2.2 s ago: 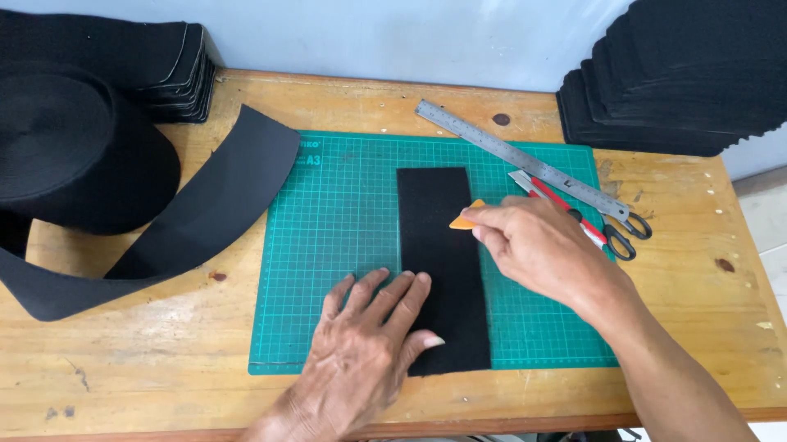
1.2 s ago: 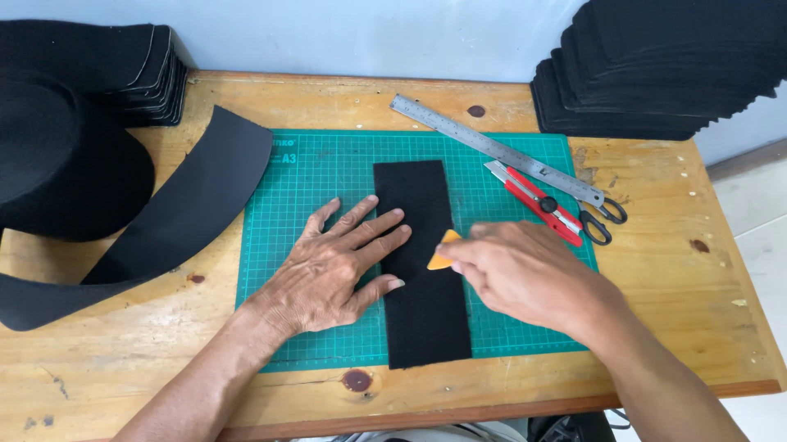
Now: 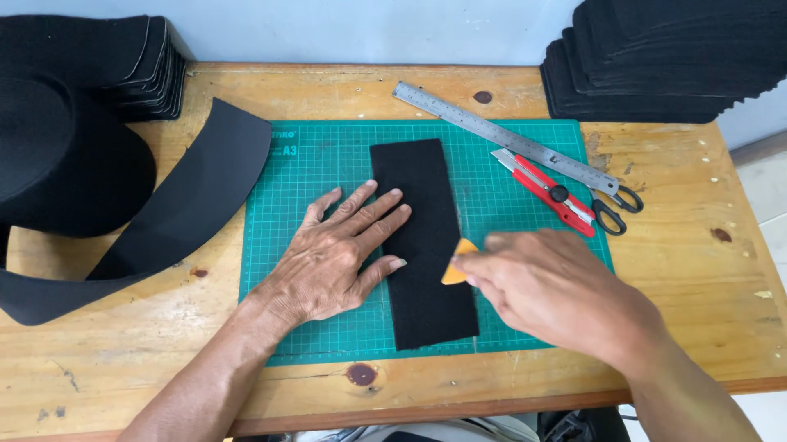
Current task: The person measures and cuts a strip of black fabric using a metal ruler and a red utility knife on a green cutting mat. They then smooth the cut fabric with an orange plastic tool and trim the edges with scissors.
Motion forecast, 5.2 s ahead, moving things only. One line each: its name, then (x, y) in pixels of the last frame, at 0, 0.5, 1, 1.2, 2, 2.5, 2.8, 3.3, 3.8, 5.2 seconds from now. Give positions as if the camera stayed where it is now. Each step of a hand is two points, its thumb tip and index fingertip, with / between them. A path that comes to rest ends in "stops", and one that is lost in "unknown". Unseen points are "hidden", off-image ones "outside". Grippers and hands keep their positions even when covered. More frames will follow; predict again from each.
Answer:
rectangular black fabric piece: (422, 242) (423, 240) (424, 242) (423, 242) (399, 236) (400, 208) (401, 225) (420, 263) (418, 260) (414, 259)
orange plastic scraper: (470, 266) (505, 300) (504, 308) (502, 309) (562, 314) (564, 312) (563, 311) (540, 306) (457, 256) (418, 152)
left hand: (400, 263)/(407, 209) (399, 262)/(407, 207) (401, 262)/(408, 208) (401, 263)/(408, 207) (384, 259)/(372, 218) (391, 266)/(366, 217) (390, 298)/(368, 237) (468, 384)/(422, 295) (469, 390)/(436, 313) (462, 386)/(433, 314)
right hand: (488, 278)/(476, 292) (525, 311)/(513, 323) (535, 326)/(510, 329) (525, 322)/(506, 327) (552, 324)/(530, 294) (547, 320)/(534, 284) (549, 318)/(537, 283) (528, 317)/(516, 277) (453, 274)/(442, 237) (433, 155)/(422, 159)

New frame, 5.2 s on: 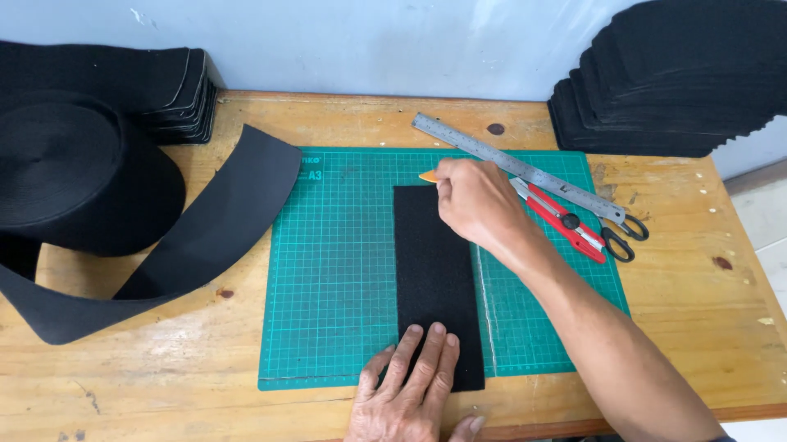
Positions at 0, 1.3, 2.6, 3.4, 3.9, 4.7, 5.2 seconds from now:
rectangular black fabric piece: (435, 282) (433, 280) (435, 279) (434, 278) (434, 283) (324, 217) (279, 201)
orange plastic scraper: (437, 179) (451, 301) (396, 182) (390, 176) (497, 258) (546, 262) (535, 285)
left hand: (485, 409)/(454, 337) (479, 406)/(451, 336) (479, 406)/(451, 336) (477, 407)/(450, 334) (490, 419)/(451, 340) (286, 294)/(256, 266) (228, 292)/(180, 273)
right hand: (451, 183)/(439, 186) (451, 309)/(436, 288) (408, 187)/(402, 193) (409, 176)/(406, 195) (492, 266)/(482, 254) (538, 272)/(534, 257) (513, 291)/(518, 265)

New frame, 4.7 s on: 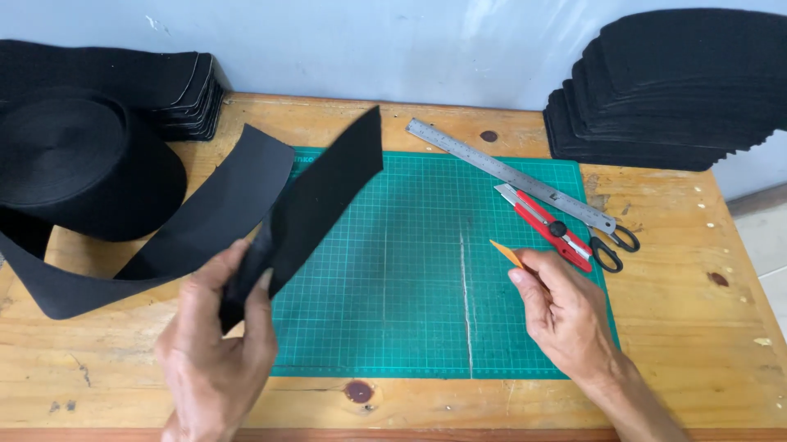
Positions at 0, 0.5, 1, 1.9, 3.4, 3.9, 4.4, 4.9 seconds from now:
rectangular black fabric piece: (309, 212) (266, 195) (389, 261) (381, 252) (447, 250) (413, 223) (358, 272) (348, 271)
orange plastic scraper: (521, 265) (510, 287) (513, 279) (531, 283) (634, 326) stops
left hand: (263, 282)/(234, 253) (207, 275)/(162, 254) (347, 350)/(355, 297) (496, 279)/(476, 292) (416, 260)/(415, 225) (361, 207)/(344, 154) (440, 271)/(434, 219) (424, 242)/(408, 231)
right hand: (515, 275)/(513, 261) (490, 293)/(496, 268) (495, 287)/(501, 261) (509, 286)/(523, 266) (492, 229)/(501, 229) (513, 225)/(514, 221) (466, 250)/(460, 237) (633, 227)/(615, 224)

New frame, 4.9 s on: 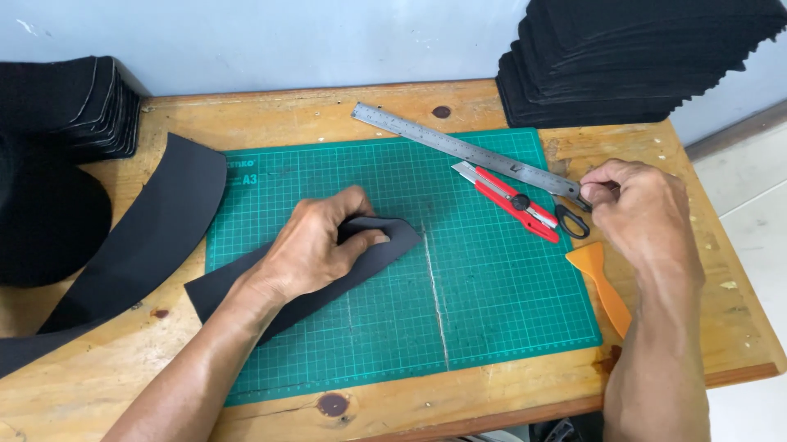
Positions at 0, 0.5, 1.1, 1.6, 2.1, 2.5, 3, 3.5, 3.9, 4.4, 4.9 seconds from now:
rectangular black fabric piece: (305, 280) (315, 252) (320, 244) (334, 237) (339, 225) (341, 233) (323, 193) stops
black-handled scissors: (557, 198) (559, 197) (578, 209) (669, 141) (457, 178) (446, 157) (433, 214) (421, 223) stops
left hand: (382, 237)/(363, 228) (394, 242)/(382, 187) (399, 220)/(376, 201) (426, 252)/(402, 197) (429, 249)/(410, 161) (421, 219)/(404, 201) (381, 177)/(360, 155) stops
right hand: (598, 190)/(580, 189) (591, 193)/(578, 188) (596, 244)/(606, 231) (611, 186)/(615, 169) (439, 213)/(465, 189) (424, 192)/(453, 171) (430, 233)/(430, 256) (419, 250)/(426, 267) (417, 248)/(424, 266) (419, 249)/(428, 265) (418, 246)/(430, 264)

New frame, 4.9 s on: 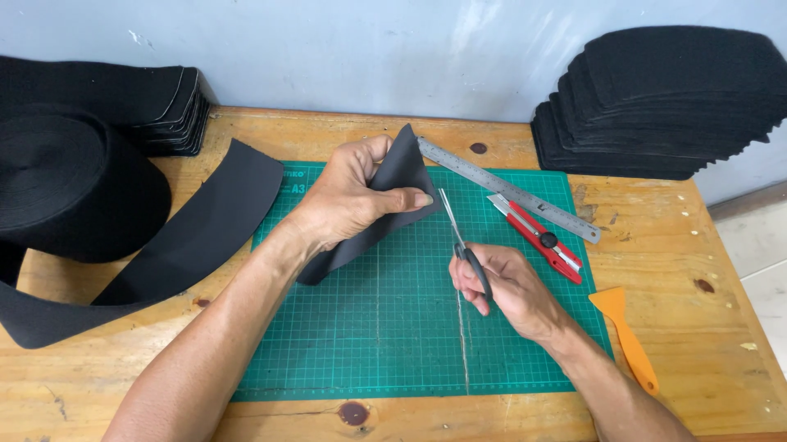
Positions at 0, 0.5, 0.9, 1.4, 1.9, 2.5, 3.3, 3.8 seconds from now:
rectangular black fabric piece: (376, 206) (377, 208) (375, 206) (374, 206) (374, 208) (378, 216) (384, 222) (389, 243)
black-handled scissors: (461, 244) (457, 244) (459, 246) (456, 244) (456, 244) (457, 246) (457, 246) (485, 214)
left hand: (431, 199)/(416, 180) (432, 203)/(420, 182) (432, 198)/(416, 179) (429, 197)/(414, 178) (427, 199)/(415, 181) (437, 210)/(426, 190) (443, 218)/(434, 195) (457, 243)/(429, 219)
right hand: (456, 268)/(464, 287) (452, 267)/(465, 289) (456, 275)/(463, 293) (454, 272)/(463, 290) (452, 273)/(464, 289) (452, 272)/(463, 290) (447, 269)/(464, 293) (467, 256)/(483, 231)

